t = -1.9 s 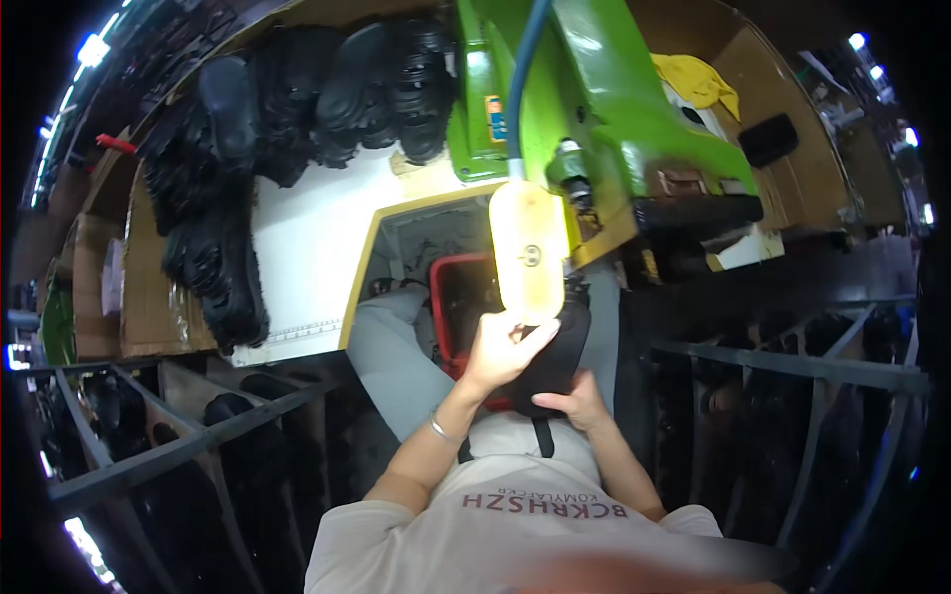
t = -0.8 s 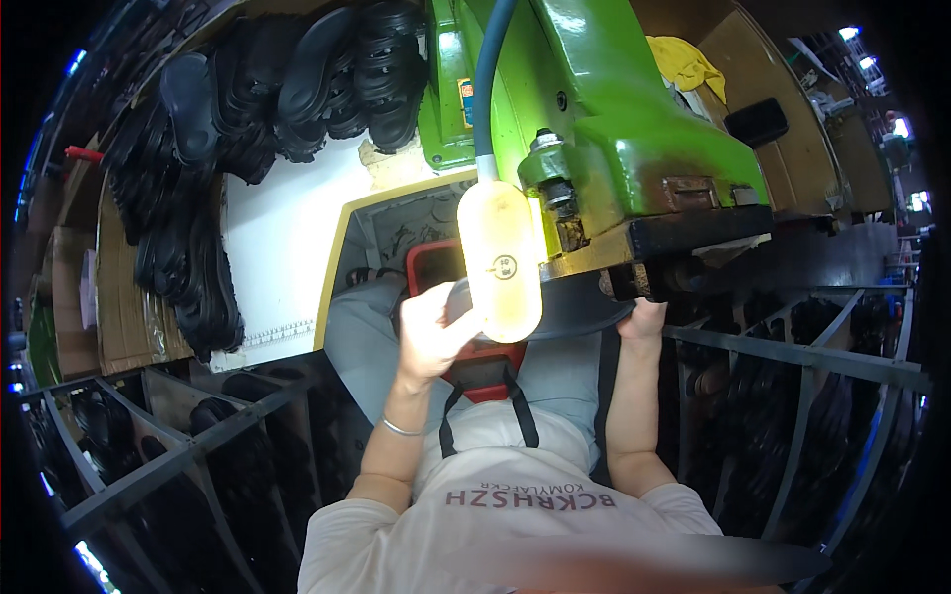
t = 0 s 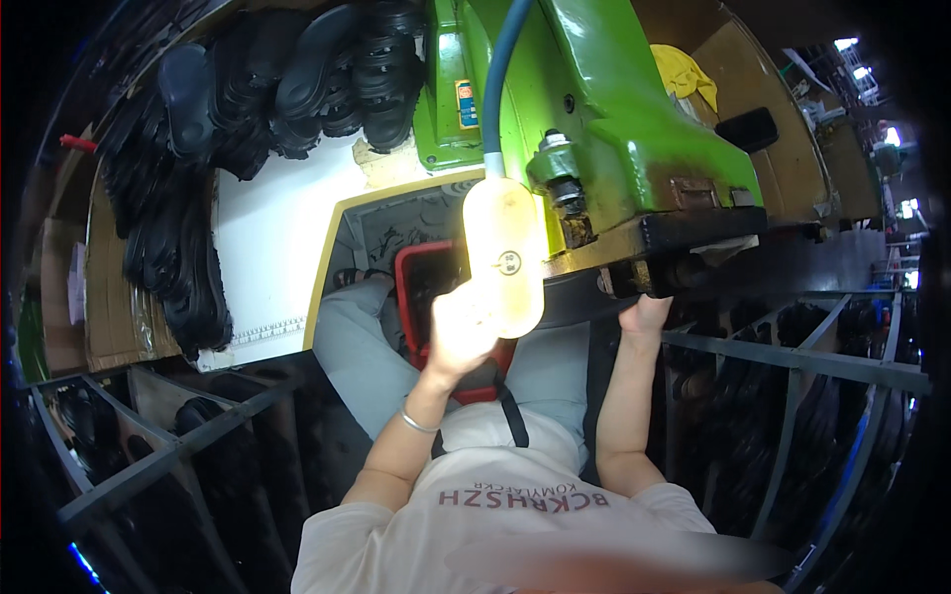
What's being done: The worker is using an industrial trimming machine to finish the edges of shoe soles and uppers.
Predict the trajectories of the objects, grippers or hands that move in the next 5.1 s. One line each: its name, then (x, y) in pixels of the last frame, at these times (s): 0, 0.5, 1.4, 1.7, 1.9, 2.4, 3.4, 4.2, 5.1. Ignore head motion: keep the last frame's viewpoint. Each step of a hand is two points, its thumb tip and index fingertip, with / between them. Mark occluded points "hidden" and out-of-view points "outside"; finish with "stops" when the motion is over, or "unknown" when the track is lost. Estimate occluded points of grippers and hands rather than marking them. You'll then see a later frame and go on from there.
black shoe sole: (556, 301) (482, 335) (582, 332) (573, 328) (556, 345) (556, 340) (583, 335) (483, 333) (576, 338)
left hand: (503, 304)/(503, 285) (410, 353)/(405, 335) (528, 312)/(528, 304) (542, 302)/(536, 300) (530, 293)/(523, 287) (541, 288)/(531, 279) (506, 304)/(494, 289) (415, 344)/(407, 327) (526, 316)/(522, 296)
right hand: (634, 263)/(649, 226) (538, 294)/(553, 254) (614, 375)/(614, 347) (581, 373)/(581, 344) (544, 401)/(541, 368) (525, 393)/(520, 378) (623, 359)/(626, 334) (544, 302)/(553, 285) (610, 363)/(614, 343)

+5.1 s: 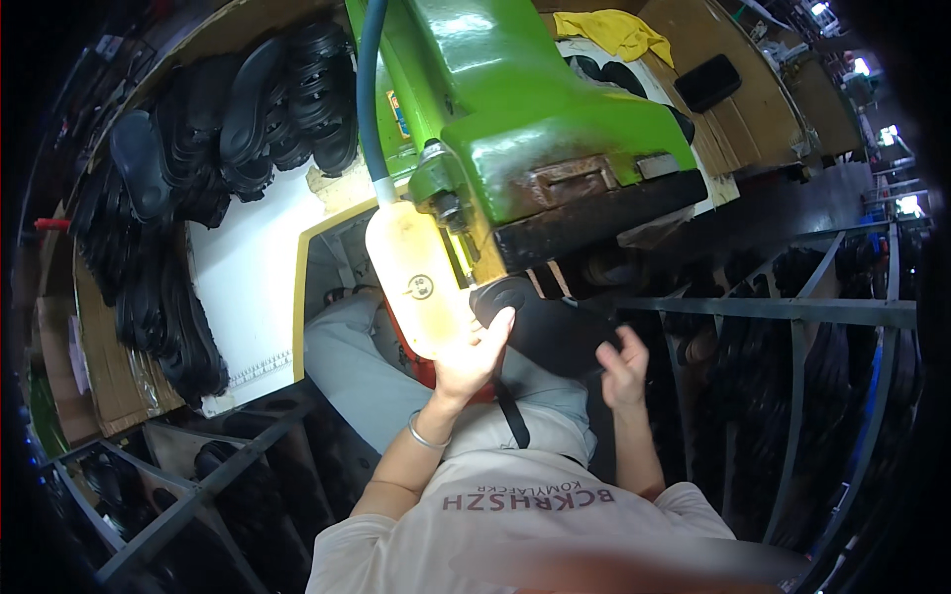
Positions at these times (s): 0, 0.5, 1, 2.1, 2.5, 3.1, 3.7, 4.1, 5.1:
black shoe sole: (553, 330) (485, 317) (439, 327) (421, 351) (495, 311) (655, 108) (631, 83) (631, 83) hidden
black shoe sole: (251, 99) (251, 99) (251, 99) (251, 99) (251, 99) (251, 99) (240, 105) (387, 350) (554, 322)
left hand: (500, 314)/(492, 295) (410, 328)/(394, 303) (439, 335)/(414, 319) (377, 370)/(355, 373) (419, 345)/(394, 341) (491, 318)/(487, 309) (259, 144)/(223, 144) (376, 380)/(306, 326) (496, 305)/(490, 301)
right hand: (598, 348)/(600, 326) (562, 268)/(568, 243) (568, 272)/(576, 244) (484, 314)/(485, 290) (531, 293)/(545, 260) (651, 115)/(652, 123) (632, 177)/(637, 167) (513, 304)/(492, 280) (592, 362)/(593, 320)

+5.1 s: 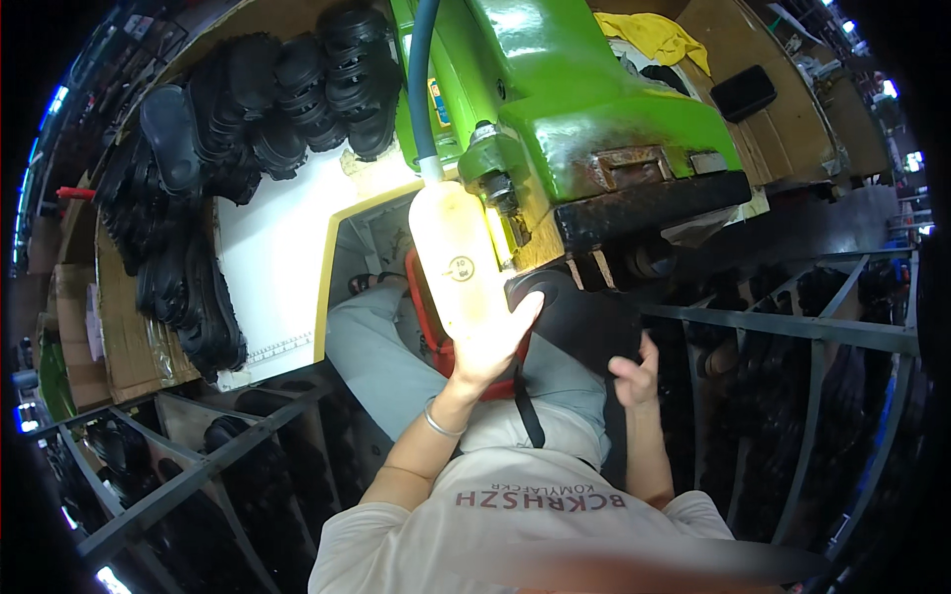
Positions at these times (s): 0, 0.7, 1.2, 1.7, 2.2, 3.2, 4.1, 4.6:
black shoe sole: (580, 321) (491, 324) (533, 298) (495, 329) (513, 335) (573, 294) (599, 301) (510, 306)
left hand: (523, 300)/(517, 294) (417, 344)/(409, 319) (501, 316)/(488, 302) (476, 328)/(470, 308) (495, 308)/(491, 297) (513, 299)/(501, 284) (534, 278)/(525, 284) (446, 306)/(423, 284)
right hand: (614, 364)/(618, 321) (566, 303)/(573, 256) (578, 292)/(588, 243) (533, 291)/(554, 223) (517, 399)/(510, 372) (655, 277)/(657, 256) (662, 287)/(662, 273) (594, 257)/(591, 230)

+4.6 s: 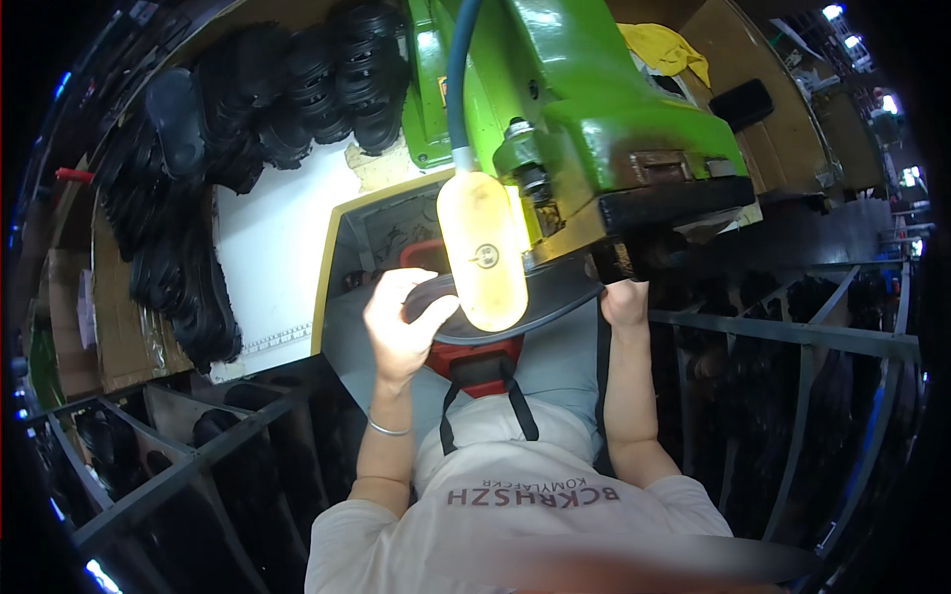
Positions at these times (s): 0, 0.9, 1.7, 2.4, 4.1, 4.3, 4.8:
black shoe sole: (513, 301) (530, 324) (544, 322) (552, 339) hidden hidden hidden
black shoe sole: hidden hidden hidden hidden (395, 370) (433, 363) (537, 339)
left hand: (451, 300)/(430, 277) (513, 341)/(499, 325) (536, 307)/(524, 283) (419, 254)/(418, 239) (274, 373)/(308, 315) (321, 345)/(382, 278) (554, 302)/(550, 294)
right hand: (594, 257)/(592, 231) (560, 270)/(566, 259) (556, 356)/(554, 338) (589, 366)/(585, 350) (780, 534)/(780, 542) (580, 405)/(591, 328) (521, 392)/(522, 358)

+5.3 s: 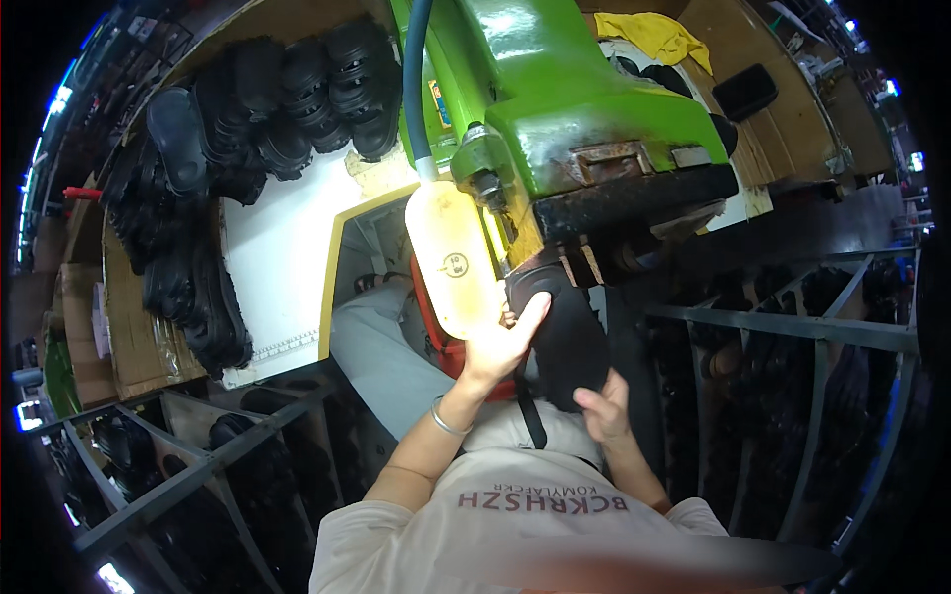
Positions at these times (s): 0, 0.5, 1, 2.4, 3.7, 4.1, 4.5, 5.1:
black shoe sole: (565, 334) (570, 301) (495, 323) (533, 303) (558, 308) (572, 301) (753, 190) (729, 153)
left hand: (545, 298)/(537, 295) (515, 306)/(506, 287) (443, 358)/(437, 341) (451, 305)/(445, 280) (512, 302)/(529, 298) (526, 292)/(541, 293) (447, 261)/(467, 260) (352, 154)/(347, 148)
right hand: (580, 392)/(580, 361) (649, 283)/(656, 258) (560, 288)/(565, 257) (607, 253)/(606, 218) (622, 256)/(617, 255) (634, 270)/(626, 269) (733, 253)/(737, 234) (807, 408)/(814, 260)

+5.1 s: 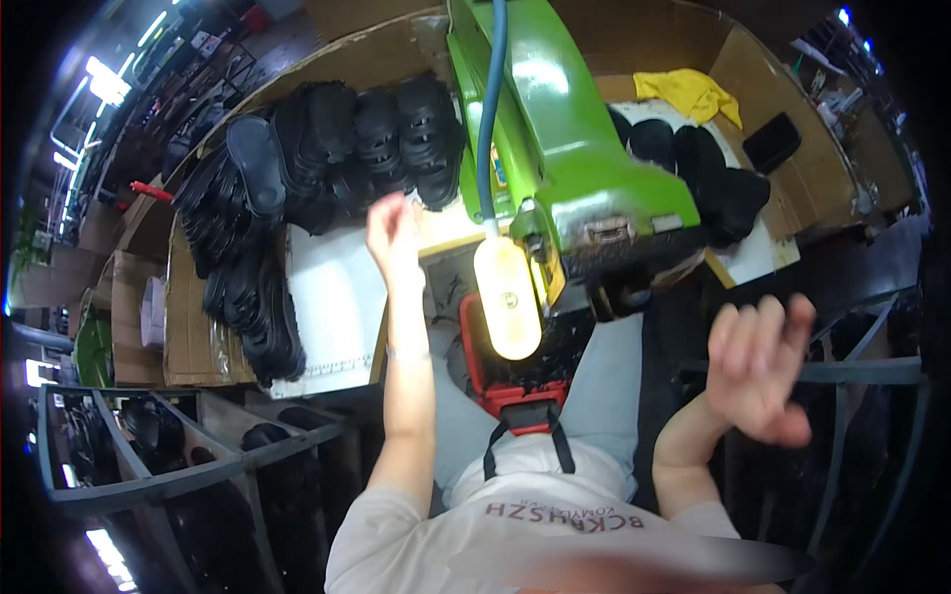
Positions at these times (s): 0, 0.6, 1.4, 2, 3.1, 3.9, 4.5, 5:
black shoe sole: (425, 117) (404, 120) (532, 373) (584, 369) (550, 349) (556, 346) (547, 348) (556, 366)
left hand: (410, 206)/(406, 200) (419, 128)/(406, 121) (480, 387)/(476, 356) (579, 333)/(574, 337) (508, 362)/(505, 342) (513, 363)/(505, 345) (498, 356)/(493, 334) (552, 383)/(551, 360)

